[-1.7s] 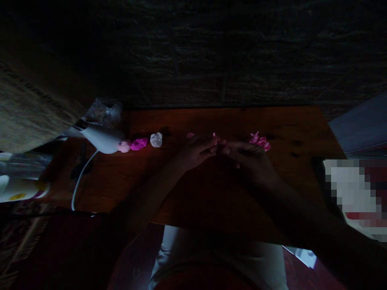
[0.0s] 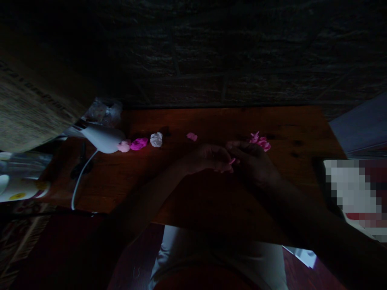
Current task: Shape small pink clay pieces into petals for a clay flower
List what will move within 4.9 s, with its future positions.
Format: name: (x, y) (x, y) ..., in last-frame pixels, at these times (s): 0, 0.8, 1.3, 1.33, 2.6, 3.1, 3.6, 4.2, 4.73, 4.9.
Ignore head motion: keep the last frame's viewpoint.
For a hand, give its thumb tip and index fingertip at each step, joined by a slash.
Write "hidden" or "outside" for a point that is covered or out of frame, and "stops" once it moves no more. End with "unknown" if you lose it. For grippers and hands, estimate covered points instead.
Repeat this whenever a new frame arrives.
small pink clay petal: (232, 161) (233, 153) (232, 157) (232, 156) (223, 143) (216, 148) (210, 152) (223, 146) (217, 138) (217, 135)
left hand: (233, 169)/(229, 164) (233, 154)/(233, 162) (232, 160)/(232, 159) (232, 160)/(233, 158) (226, 148)/(224, 149) (216, 129)/(224, 143) (209, 125)/(230, 131) (222, 136)/(226, 142) (218, 132)/(219, 136) (218, 132)/(219, 132)
right hand: (226, 146)/(228, 154) (227, 144)/(225, 152) (223, 151)/(219, 150) (224, 151)/(219, 149) (220, 161)/(212, 160) (222, 158)/(215, 156) (217, 158)/(213, 157) (220, 153)/(221, 155) (224, 147)/(223, 145) (223, 148)/(222, 147)

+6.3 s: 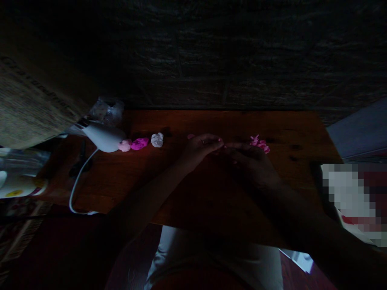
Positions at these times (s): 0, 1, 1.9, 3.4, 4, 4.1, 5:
small pink clay petal: (220, 140) (221, 141) (222, 142) (229, 144) (227, 145) (230, 145) (222, 142)
left hand: (224, 143)/(221, 141) (225, 144)/(221, 143) (226, 146)/(223, 144) (222, 152)/(224, 154) (225, 145)/(229, 146) (227, 147)/(230, 146) (225, 143)/(224, 143)
right hand: (223, 151)/(221, 149) (225, 149)/(223, 156) (226, 150)/(223, 158) (225, 147)/(226, 148) (226, 146)/(224, 152) (225, 147)/(225, 152) (223, 151)/(219, 154)

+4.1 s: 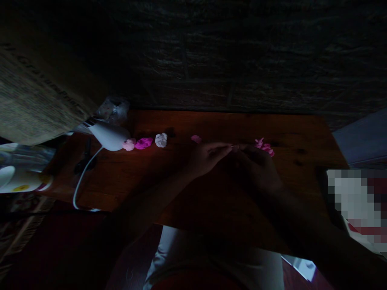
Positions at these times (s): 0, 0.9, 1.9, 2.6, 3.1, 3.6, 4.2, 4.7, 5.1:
small pink clay petal: (234, 147) (227, 144) (230, 148) (229, 148) (231, 149) (230, 151) (231, 151) (229, 151) (232, 151)
left hand: (232, 149)/(234, 148) (230, 145)/(228, 145) (232, 149)/(229, 151) (231, 146)/(229, 153) (235, 151)/(232, 154) (234, 153)/(229, 156) stops

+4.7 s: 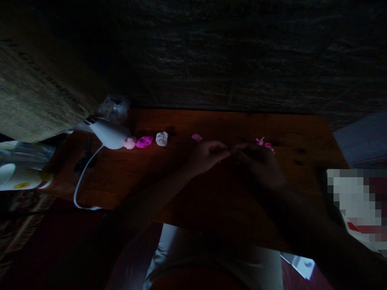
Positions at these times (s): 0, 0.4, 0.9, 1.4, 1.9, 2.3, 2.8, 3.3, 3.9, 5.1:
left hand: (230, 153)/(229, 154) (233, 155)/(230, 154) (233, 155)/(229, 153) (232, 150)/(229, 150) (231, 147)/(229, 148) (230, 147)/(229, 146) (231, 149)/(230, 148) (229, 148)/(229, 149) (230, 148)/(228, 151) (229, 148)/(229, 143)

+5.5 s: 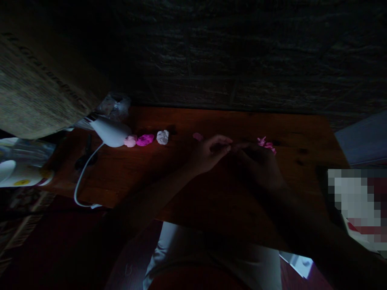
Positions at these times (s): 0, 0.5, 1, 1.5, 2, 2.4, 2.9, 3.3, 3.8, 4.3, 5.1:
right hand: (232, 149)/(230, 151) (235, 145)/(233, 152) (238, 143)/(236, 148) (235, 145)/(232, 151) (236, 144)/(235, 154) (234, 145)/(233, 154) (236, 144)/(232, 151) (235, 145)/(232, 151) stops

